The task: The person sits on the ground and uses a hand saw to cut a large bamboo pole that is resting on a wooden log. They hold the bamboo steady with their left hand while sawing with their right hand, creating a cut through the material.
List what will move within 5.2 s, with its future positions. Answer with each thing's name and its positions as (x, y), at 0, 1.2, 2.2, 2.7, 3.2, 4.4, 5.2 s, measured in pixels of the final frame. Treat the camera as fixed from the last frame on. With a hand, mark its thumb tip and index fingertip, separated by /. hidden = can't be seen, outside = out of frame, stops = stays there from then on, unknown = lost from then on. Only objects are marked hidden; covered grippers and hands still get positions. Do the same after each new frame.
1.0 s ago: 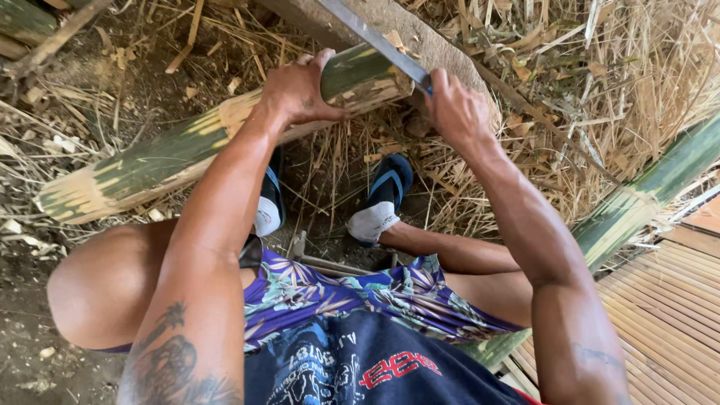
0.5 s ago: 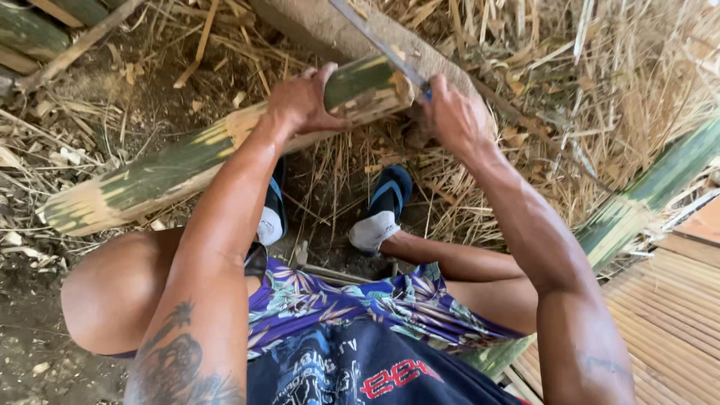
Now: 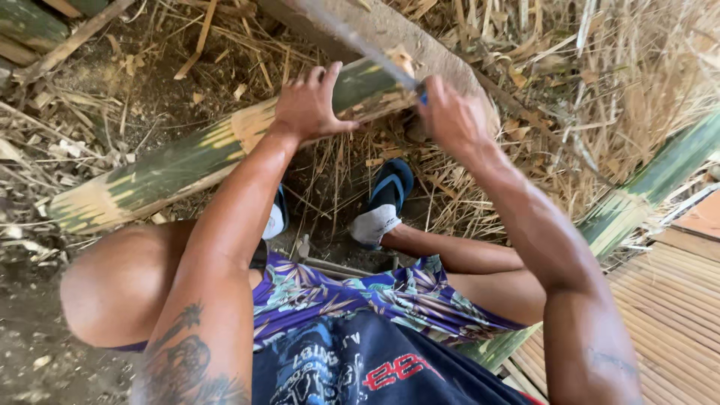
short thick green bamboo pole: (232, 144) (239, 152) (243, 157) (244, 154) (244, 154) (252, 157) (253, 138)
machete with blue handle: (371, 52) (354, 61) (396, 58) (404, 58) (407, 58) (452, 54) (509, 48)
left hand: (356, 129)/(334, 62) (356, 140)/(334, 75) (361, 144)/(341, 89) (363, 145)/(346, 90) (363, 145)/(349, 90) (369, 146)/(360, 91) (362, 132)/(353, 70)
right hand: (422, 96)/(433, 92) (418, 105)/(431, 92) (433, 105)/(445, 104) (442, 105)/(456, 100) (440, 104)/(453, 100) (453, 108)/(462, 102) (484, 91)/(506, 73)

